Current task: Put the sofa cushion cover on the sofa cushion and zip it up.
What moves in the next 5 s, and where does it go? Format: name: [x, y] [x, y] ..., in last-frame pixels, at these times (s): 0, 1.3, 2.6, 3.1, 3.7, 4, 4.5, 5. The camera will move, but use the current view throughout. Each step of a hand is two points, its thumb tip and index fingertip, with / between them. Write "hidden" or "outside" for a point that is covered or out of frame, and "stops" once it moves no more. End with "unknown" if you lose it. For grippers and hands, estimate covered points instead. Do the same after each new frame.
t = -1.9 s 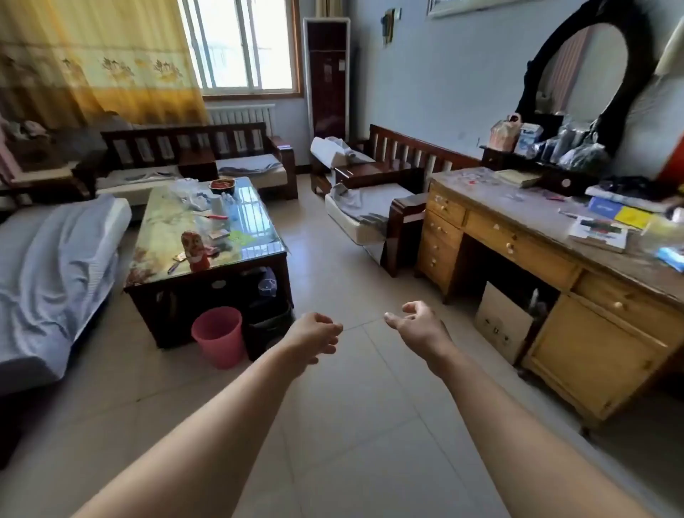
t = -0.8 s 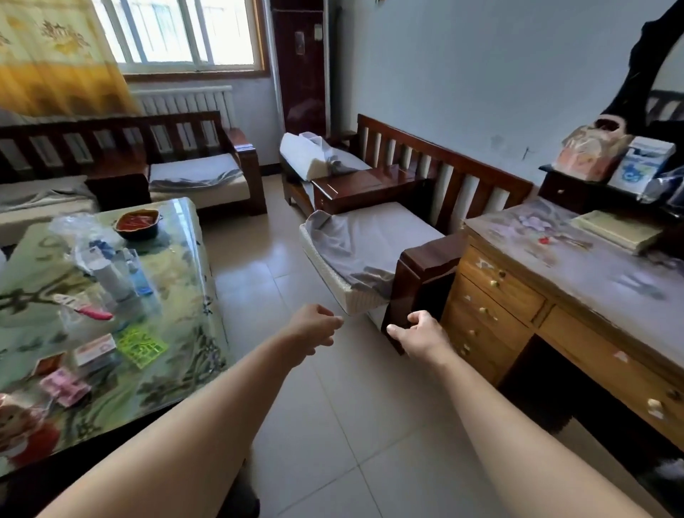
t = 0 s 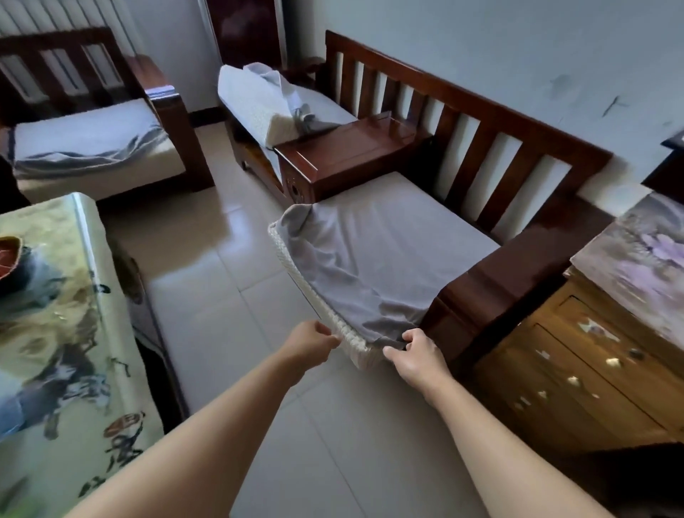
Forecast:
gray fabric cushion cover: [379, 251] [379, 262] [376, 261] [373, 272] [372, 280] stops
left hand: [336, 335]/[334, 338] [365, 313]/[367, 313] [364, 323]/[373, 322] [355, 332]/[355, 339] [340, 349]/[344, 354] [332, 327]/[338, 331] [324, 331]/[328, 332] [353, 366]/[355, 364]
right hand: [385, 345]/[403, 333] [376, 326]/[376, 332] [379, 323]/[378, 322] [373, 343]/[370, 343] [347, 364]/[347, 371] [351, 364]/[349, 369] [345, 367]/[343, 369] [364, 370]/[366, 371]

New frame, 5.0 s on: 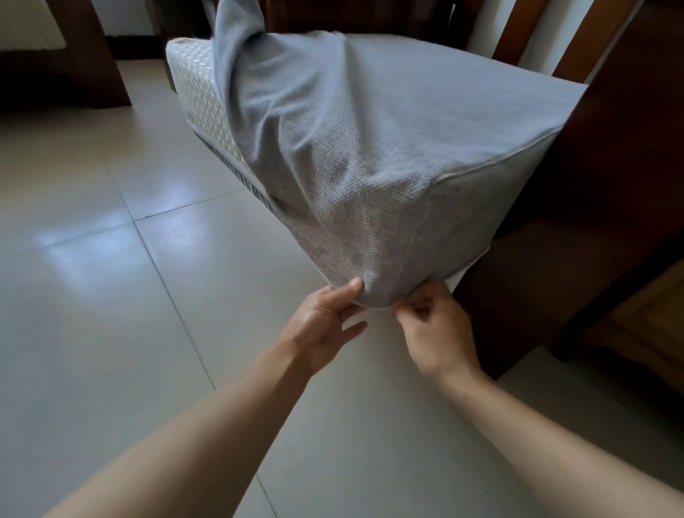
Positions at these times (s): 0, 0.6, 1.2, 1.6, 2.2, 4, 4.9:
gray fabric cushion cover: [385, 139] [392, 146] [400, 118] [410, 83] outside outside outside
left hand: [365, 286]/[368, 282] [364, 310]/[368, 302] [279, 175]/[284, 191] [285, 180]/[268, 209] [218, 56]/[205, 84] [206, 46]/[206, 43] [200, 42]/[195, 43]
right hand: [393, 298]/[400, 302] [419, 286]/[408, 287] [374, 190]/[383, 151] [353, 229]/[355, 177] [264, 35]/[278, 17] [204, 12]/[203, 25] [178, 32]/[182, 41]

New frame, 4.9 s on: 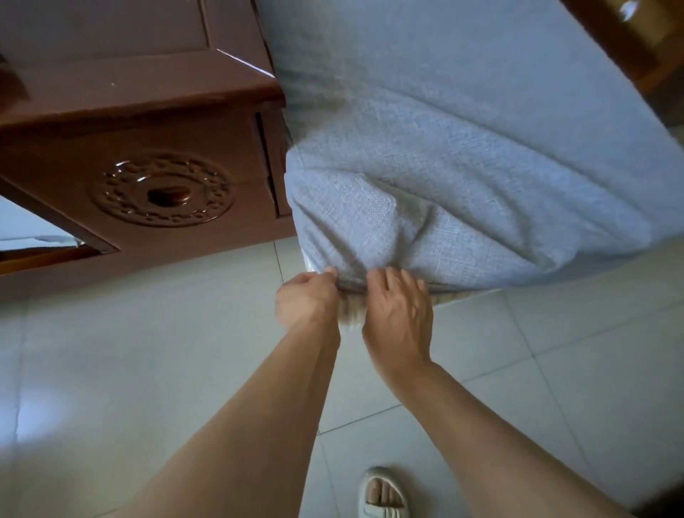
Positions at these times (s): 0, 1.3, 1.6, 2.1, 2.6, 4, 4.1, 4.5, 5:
gray fabric cushion cover: [460, 139] [433, 249] [461, 223] [472, 194] [503, 142] [515, 170] [521, 171] [558, 142] [655, 40]
cream woven sofa cushion: [460, 150] [457, 210] [471, 196] [466, 183] [440, 160] [457, 176] [463, 177] [488, 161] [546, 106]
left hand: [330, 267]/[331, 275] [336, 352]/[334, 356] [333, 332]/[334, 331] [338, 344]/[352, 341] [472, 332]/[472, 297] [495, 286]/[519, 265] [498, 286]/[523, 274] [530, 279]/[565, 265] [602, 205]/[655, 181]
right hand: [387, 290]/[373, 290] [375, 368]/[366, 365] [380, 352]/[367, 347] [381, 370]/[364, 341] [532, 351]/[532, 306] [579, 250]/[572, 248] [590, 251]/[577, 260] [654, 252]/[619, 258] outside

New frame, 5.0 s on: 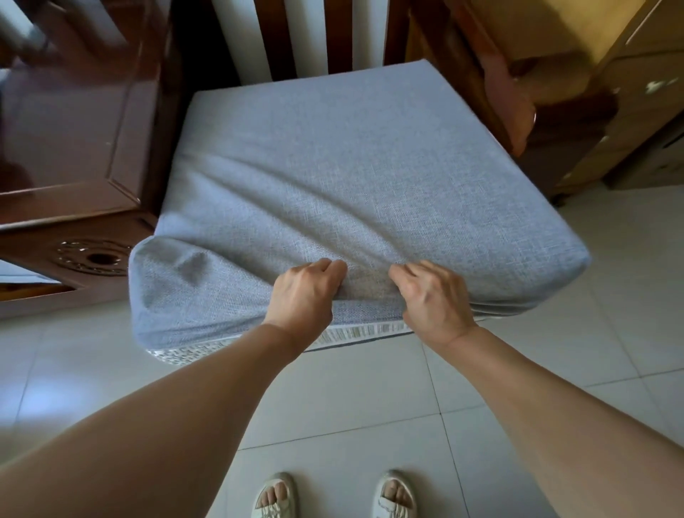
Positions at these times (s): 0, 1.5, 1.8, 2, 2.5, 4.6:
gray fabric cushion cover: [347, 192] [358, 185] [349, 214] [352, 214] [383, 221] [422, 228]
cream woven sofa cushion: [342, 214] [357, 196] [350, 223] [354, 222] [386, 230] [408, 272]
left hand: [303, 305]/[325, 294] [314, 306]/[333, 293] [321, 324]/[335, 323] [321, 329]/[336, 315] [393, 372]/[368, 342] [427, 308]/[420, 290]
right hand: [420, 286]/[402, 291] [421, 299]/[404, 292] [404, 317]/[396, 326] [399, 313]/[392, 320] [442, 321]/[408, 323] [504, 305]/[508, 294]

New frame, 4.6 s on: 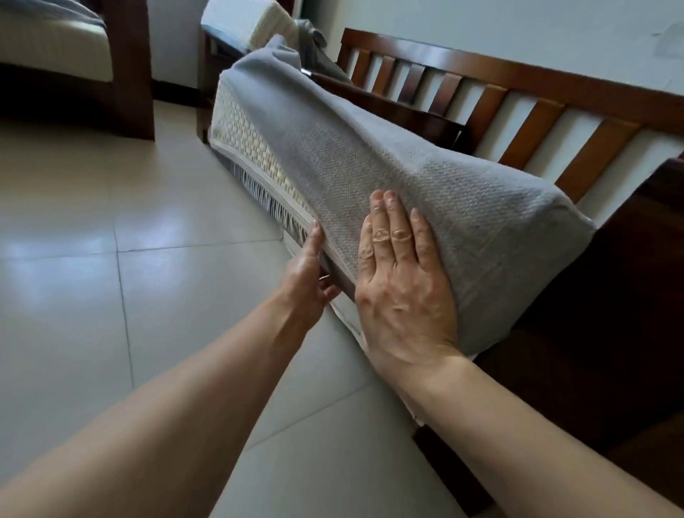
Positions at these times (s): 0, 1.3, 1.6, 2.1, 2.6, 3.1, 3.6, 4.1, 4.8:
gray fabric cushion cover: [417, 198] [541, 1] [544, 10] outside outside outside outside outside outside
cream woven sofa cushion: [358, 219] [493, 3] [481, 17] outside outside outside [600, 3] [603, 19] [592, 12]
left hand: [321, 222]/[343, 241] outside/[406, 64] outside/[426, 38] outside outside outside outside outside outside
right hand: [373, 254]/[388, 195] outside outside outside outside outside outside outside outside

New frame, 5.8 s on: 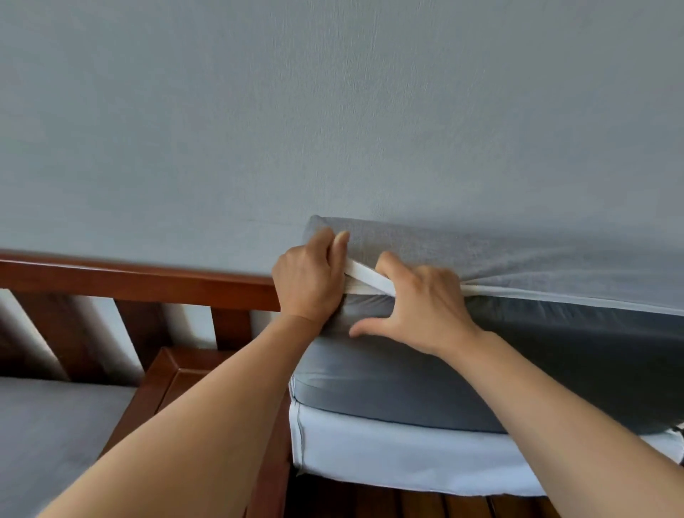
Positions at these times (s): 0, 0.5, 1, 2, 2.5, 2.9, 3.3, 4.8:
gray fabric cushion cover: [502, 267] [501, 271] [485, 273] [549, 270] [597, 269] [583, 282] [664, 287] [641, 279]
cream woven sofa cushion: [492, 352] [492, 357] [485, 357] [552, 356] [579, 363] [626, 360] [660, 366] [616, 378]
left hand: [345, 232]/[328, 260] [298, 331]/[311, 320] [319, 312]/[293, 293] [530, 339]/[526, 290] [613, 329]/[600, 298] outside outside outside
right hand: [343, 325]/[381, 279] [350, 294]/[395, 292] [344, 326]/[395, 301] [647, 316]/[650, 308] [671, 319]/outside outside outside outside

